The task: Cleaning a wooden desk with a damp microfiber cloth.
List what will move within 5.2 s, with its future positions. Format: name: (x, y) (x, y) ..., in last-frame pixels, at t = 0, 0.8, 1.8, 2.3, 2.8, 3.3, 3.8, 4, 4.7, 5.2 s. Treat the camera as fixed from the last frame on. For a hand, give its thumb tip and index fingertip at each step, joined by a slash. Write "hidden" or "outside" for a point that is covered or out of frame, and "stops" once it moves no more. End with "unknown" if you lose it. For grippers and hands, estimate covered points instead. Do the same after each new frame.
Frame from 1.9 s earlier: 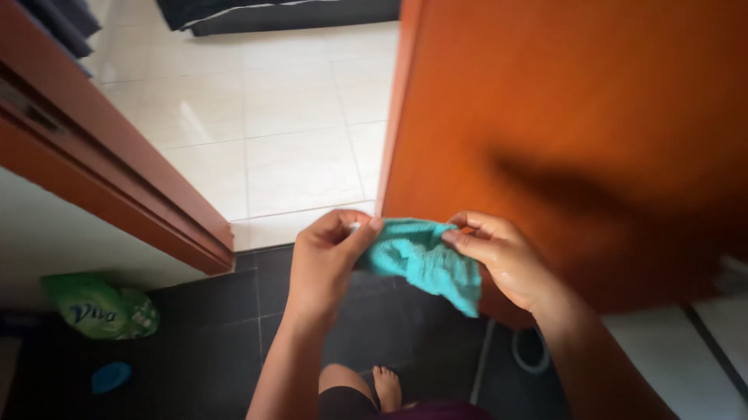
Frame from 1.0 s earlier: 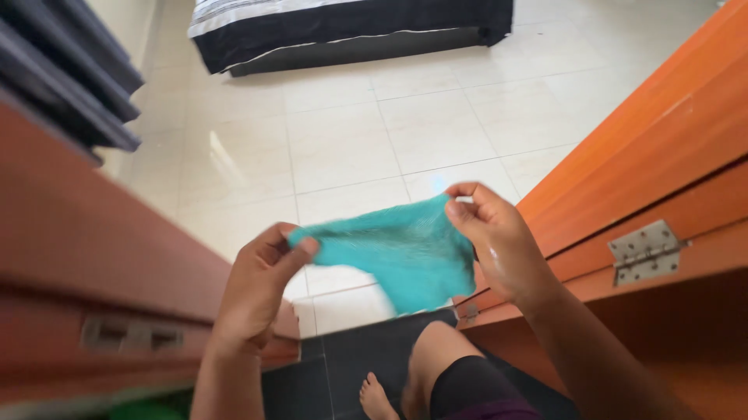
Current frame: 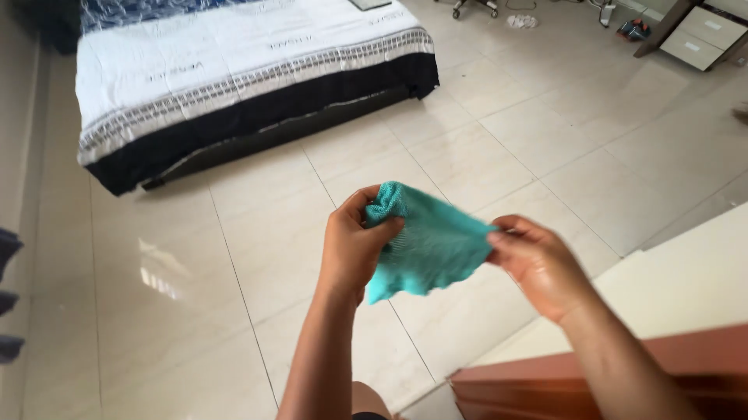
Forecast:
teal microfiber cloth: (423, 243) (388, 101) (550, 57) outside outside outside outside outside outside outside
left hand: (402, 221)/(396, 193) (359, 57)/(359, 58) (546, 2)/(544, 12) outside outside outside outside outside outside outside
right hand: (495, 235)/(487, 229) (446, 105)/(449, 105) (576, 34)/(563, 39) outside outside outside outside outside outside outside

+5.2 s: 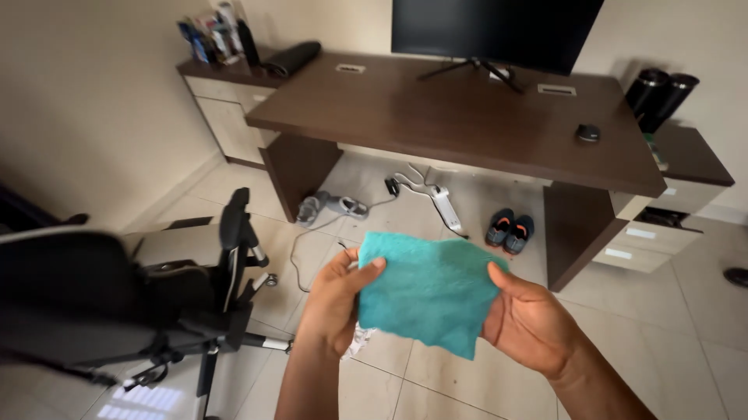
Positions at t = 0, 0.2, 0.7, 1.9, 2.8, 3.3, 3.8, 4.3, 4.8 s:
teal microfiber cloth: (425, 291) (453, 241) (497, 145) (295, 80) (445, 75) (488, 128) (487, 128) (503, 116) (509, 112)
left hand: (380, 261)/(380, 251) (371, 208)/(367, 206) (332, 153)/(340, 157) (278, 72)/(291, 79) (424, 71)/(430, 74) (445, 87)/(448, 94) (427, 96)/(429, 102) (460, 90)/(462, 96) (525, 114)/(520, 120)
right hand: (496, 266)/(457, 264) (513, 224)/(480, 224) (526, 132)/(511, 137) (316, 63)/(308, 73) (473, 74)/(473, 77) (479, 131)/(500, 129) (471, 142)/(485, 134) (488, 124)/(502, 119) (571, 130)/(582, 117)

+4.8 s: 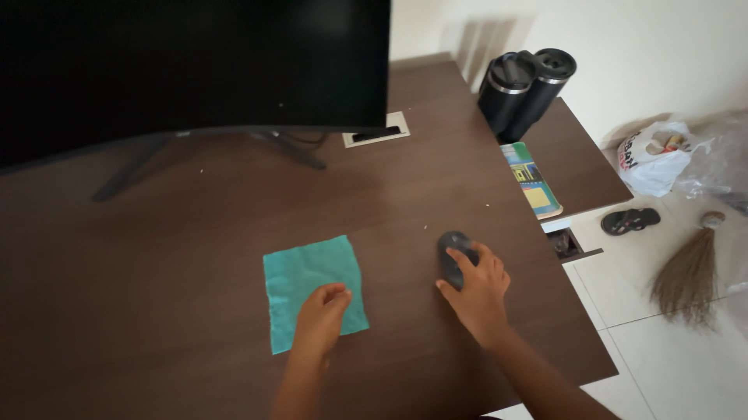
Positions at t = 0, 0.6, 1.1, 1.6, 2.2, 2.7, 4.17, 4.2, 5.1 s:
teal microfiber cloth: (313, 292) (311, 288) (411, 240) (443, 225) (443, 176) (434, 124) (385, 97) (389, 95) (457, 135)
black wireless computer mouse: (457, 258) (479, 250) (528, 182) (516, 179) stops
left hand: (347, 292)/(344, 287) (360, 311)/(355, 271) (436, 257)/(451, 230) (421, 220)/(423, 198) (391, 195)/(373, 175) (417, 198)/(368, 169) (413, 216)/(364, 178) (413, 216)/(364, 179) (415, 203)/(367, 167)
right hand: (442, 287)/(452, 251) (482, 262)/(498, 237) (523, 190)/(543, 176) (505, 167)/(517, 151) (411, 164)/(421, 139) (407, 111)/(420, 90) (370, 93)/(367, 79) (375, 90)/(374, 76) (439, 132)/(455, 112)

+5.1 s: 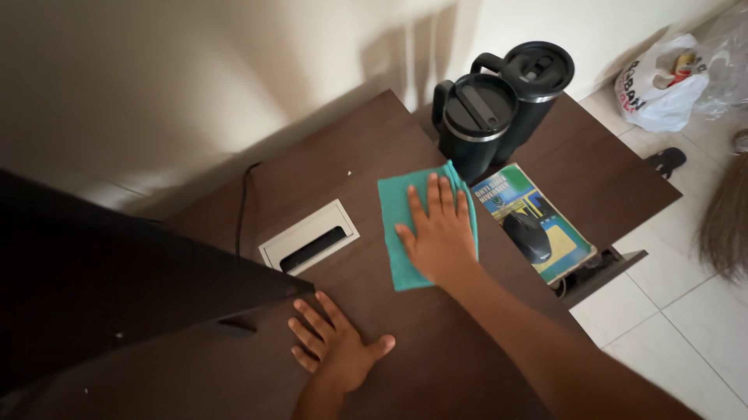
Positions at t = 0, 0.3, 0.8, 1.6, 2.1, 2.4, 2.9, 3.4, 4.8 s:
teal microfiber cloth: (427, 225) (460, 298) (394, 208) (287, 236) (332, 252) (365, 236) (389, 248) (413, 250) (475, 246)
right hand: (400, 225)/(414, 185) (432, 298)/(444, 253) (359, 208)/(372, 169) (259, 269)/(244, 241) (312, 281)/(302, 237) (333, 245)/(341, 204) (360, 255)/(366, 212) (383, 247)/(412, 210) (436, 230)/(473, 195)

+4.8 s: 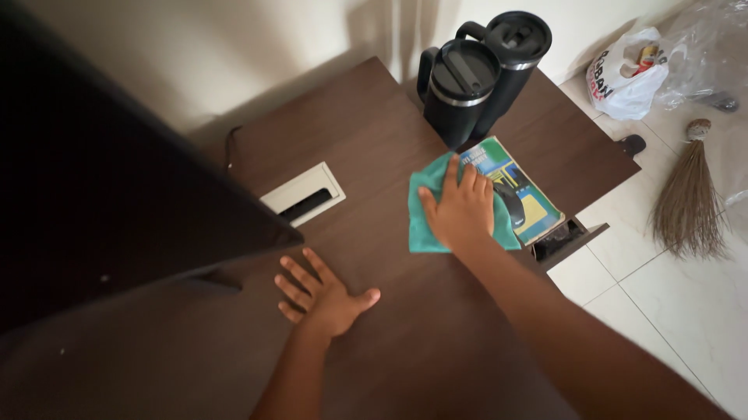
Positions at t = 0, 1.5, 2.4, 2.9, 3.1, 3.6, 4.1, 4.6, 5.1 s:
teal microfiber cloth: (458, 208) outside outside (489, 402) outside outside (412, 303) outside (455, 300)
left hand: (382, 292)/(303, 252) outside outside outside outside outside outside outside outside
right hand: (421, 192)/(457, 160) outside/(602, 372) outside (444, 377)/(481, 338) outside/(376, 411) outside/(524, 409) (368, 296)/(390, 250) outside (410, 298)/(435, 240)

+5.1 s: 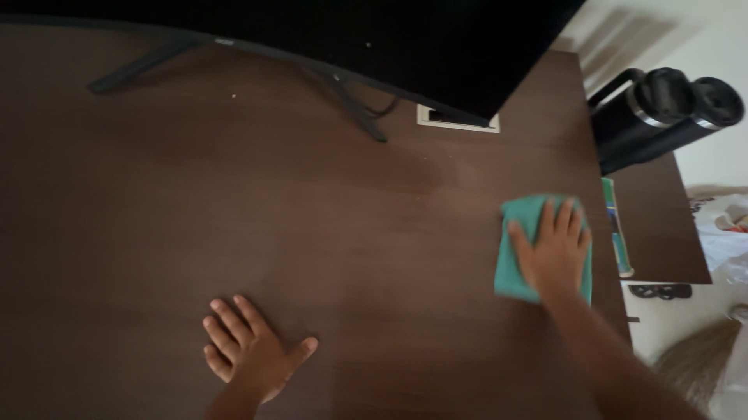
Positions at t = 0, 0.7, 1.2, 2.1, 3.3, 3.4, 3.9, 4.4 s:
teal microfiber cloth: (543, 250) (386, 232) (504, 242) (457, 202) (338, 153) (332, 141) (301, 100) (296, 155)
left hand: (317, 339)/(234, 299) (318, 340)/(237, 297) (319, 341)/(238, 300) (319, 339)/(240, 297) (320, 341)/(241, 298) (321, 346)/(243, 299) (332, 318)/(240, 300) (321, 346)/(241, 299)
right hand: (511, 226)/(555, 200) (344, 237)/(354, 198) (478, 224)/(504, 191) (427, 174)/(468, 160) (295, 145)/(327, 109) (290, 134)/(321, 97) (256, 94)/(285, 58) (257, 174)/(253, 131)

